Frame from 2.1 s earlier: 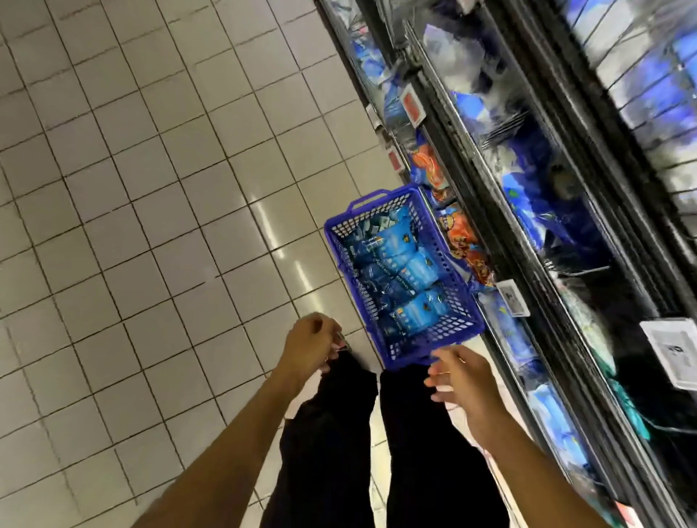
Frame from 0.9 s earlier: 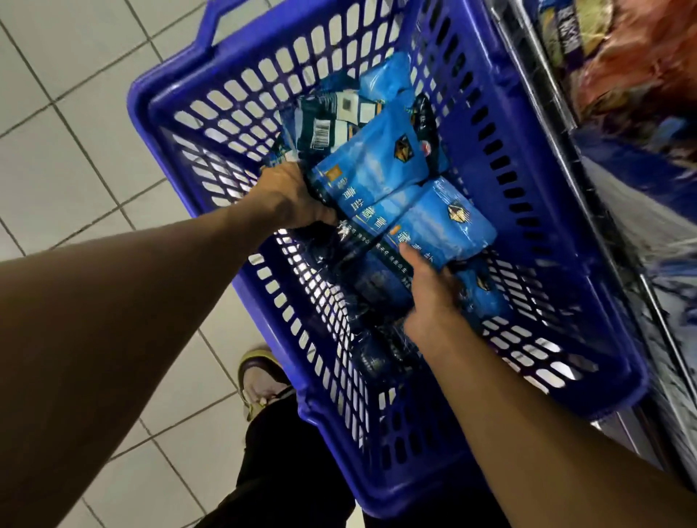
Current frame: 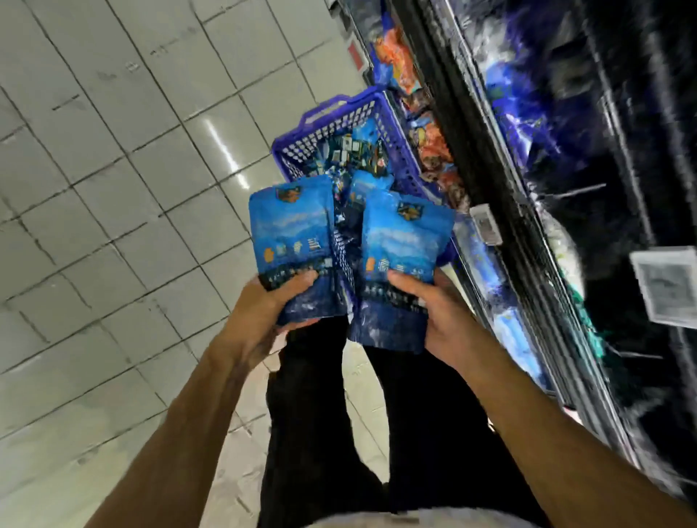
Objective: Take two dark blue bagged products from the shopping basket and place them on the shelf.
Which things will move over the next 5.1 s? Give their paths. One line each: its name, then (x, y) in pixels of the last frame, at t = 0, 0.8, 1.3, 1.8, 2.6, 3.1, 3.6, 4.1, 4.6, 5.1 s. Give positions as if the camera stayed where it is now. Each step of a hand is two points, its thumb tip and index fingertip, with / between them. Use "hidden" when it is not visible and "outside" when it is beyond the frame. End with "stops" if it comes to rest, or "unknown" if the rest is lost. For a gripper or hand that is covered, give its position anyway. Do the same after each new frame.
dark blue salt bag: (296, 250) hidden outside outside outside hidden hidden hidden hidden hidden
dark blue salt bag: (399, 272) hidden hidden hidden outside hidden hidden hidden hidden hidden

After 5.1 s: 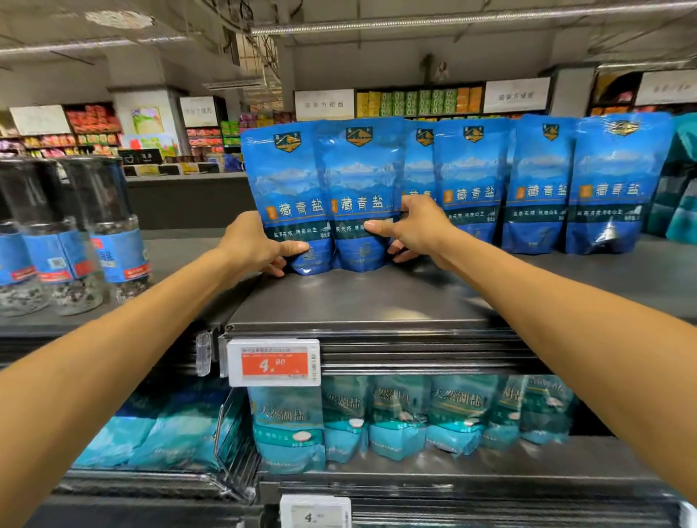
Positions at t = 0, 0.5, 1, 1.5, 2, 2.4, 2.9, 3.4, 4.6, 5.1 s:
left hand: (306, 247)/(296, 238) (304, 244)/(282, 241) (296, 237)/(288, 247) outside outside outside unknown
right hand: (363, 224)/(380, 218) (364, 218)/(399, 226) (374, 225)/(376, 229) outside outside outside outside outside outside outside

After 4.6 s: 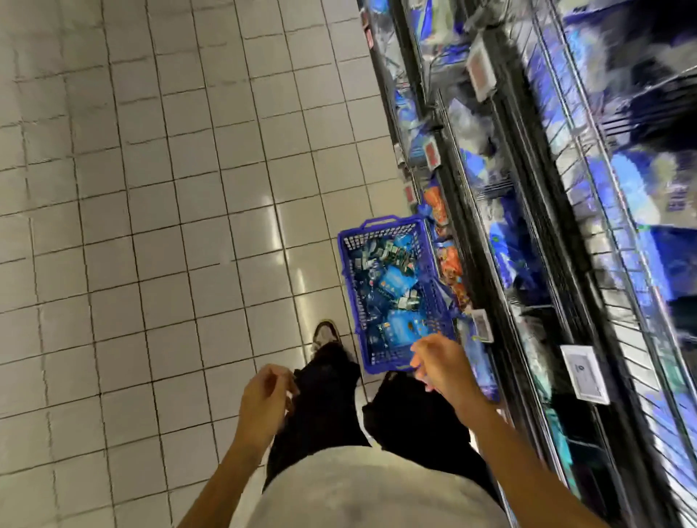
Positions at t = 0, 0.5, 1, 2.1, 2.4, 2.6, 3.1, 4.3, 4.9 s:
dark blue salt bag: (392, 255) (392, 255) (395, 258) (362, 272) (376, 268) (398, 291) (486, 343) outside hidden
dark blue salt bag: (390, 286) (390, 286) (388, 286) (399, 303) (432, 307) (474, 335) (605, 436) hidden hidden
left hand: (284, 373)/(295, 382) (367, 283)/(363, 287) (380, 266)/(390, 242) (350, 312)/(361, 300) (374, 306)/(378, 295) (387, 317)/(403, 302) (500, 357)/(494, 320) outside unknown
right hand: (417, 348)/(415, 356) (397, 324)/(394, 325) (378, 293)/(391, 302) (395, 313)/(398, 303) (427, 328)/(435, 300) (460, 362)/(477, 322) (568, 456)/(609, 410) unknown

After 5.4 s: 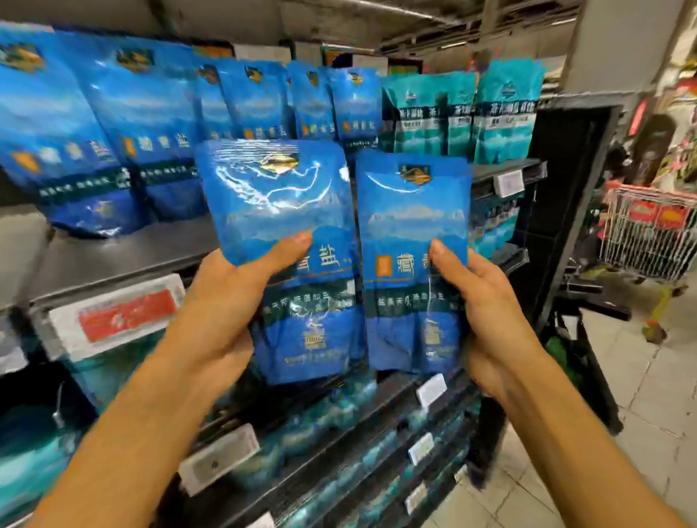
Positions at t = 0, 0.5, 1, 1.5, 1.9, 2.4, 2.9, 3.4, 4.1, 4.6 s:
dark blue salt bag: (290, 259) (220, 120) (230, 135) (222, 132) (221, 130) (228, 129) (228, 129) hidden hidden hidden
dark blue salt bag: (414, 261) (315, 95) (299, 128) (276, 130) (275, 128) (281, 126) (281, 126) hidden hidden hidden
left hand: (309, 243)/(310, 221) (249, 116)/(244, 107) (251, 202)/(216, 190) (245, 191)/(208, 195) (247, 177)/(216, 212) (231, 162)/(222, 196) (248, 280)/(261, 296) outside outside unknown
right hand: (430, 248)/(410, 242) (316, 101)/(310, 91) (305, 153)/(300, 143) (283, 151)/(284, 142) (280, 158)/(297, 157) (291, 141)/(309, 135) (312, 268)/(313, 275) (345, 516)/(345, 527) outside outside

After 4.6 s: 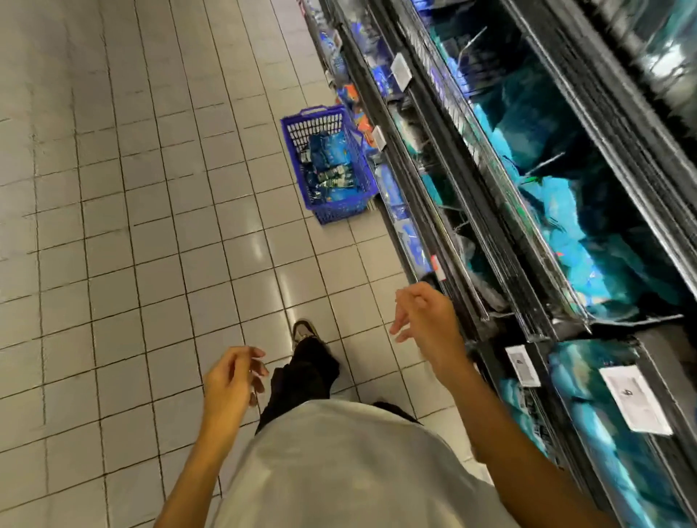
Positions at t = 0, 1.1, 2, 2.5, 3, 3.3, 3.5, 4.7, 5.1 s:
dark blue salt bag: hidden (327, 156) (327, 156) (327, 156) (331, 161) (331, 160) (322, 156) (273, 3) outside
dark blue salt bag: hidden (338, 203) (338, 203) (338, 203) (335, 208) (335, 200) (335, 185) (301, 24) outside
left hand: (245, 354)/(263, 357) (233, 113)/(248, 121) (283, 107)/(287, 112) (322, 157)/(318, 159) (331, 172)/(322, 157) (326, 170)/(320, 168) (322, 168)/(320, 166) (292, 18)/(295, 18) outside
right hand: (398, 294)/(397, 304) (368, 126)/(364, 123) (322, 132)/(320, 130) (337, 198)/(351, 201) (340, 206)/(354, 208) (342, 195)/(350, 198) (336, 181)/(340, 184) (299, 27)/(303, 23) outside

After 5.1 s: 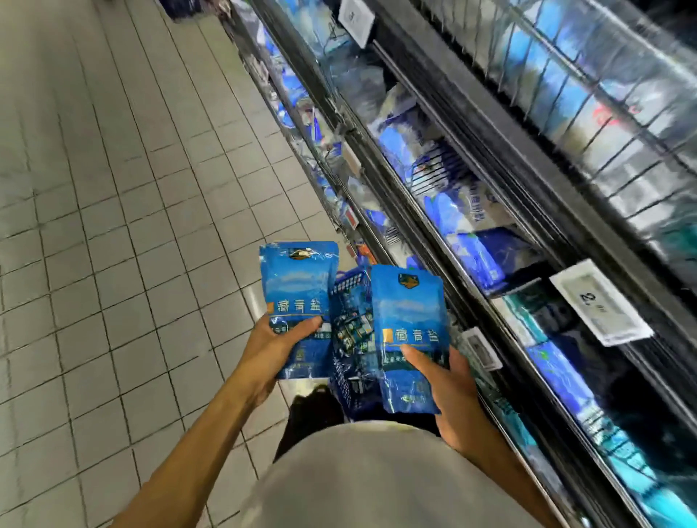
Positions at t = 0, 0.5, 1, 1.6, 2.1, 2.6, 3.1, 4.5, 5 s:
dark blue salt bag: (300, 309) (404, 350) outside outside hidden hidden hidden hidden hidden
dark blue salt bag: (411, 339) (504, 516) outside hidden hidden hidden hidden hidden hidden
left hand: (322, 322)/(313, 308) (401, 369)/(407, 347) outside outside unknown
right hand: (401, 351)/(408, 336) (482, 521)/(500, 502) outside unknown

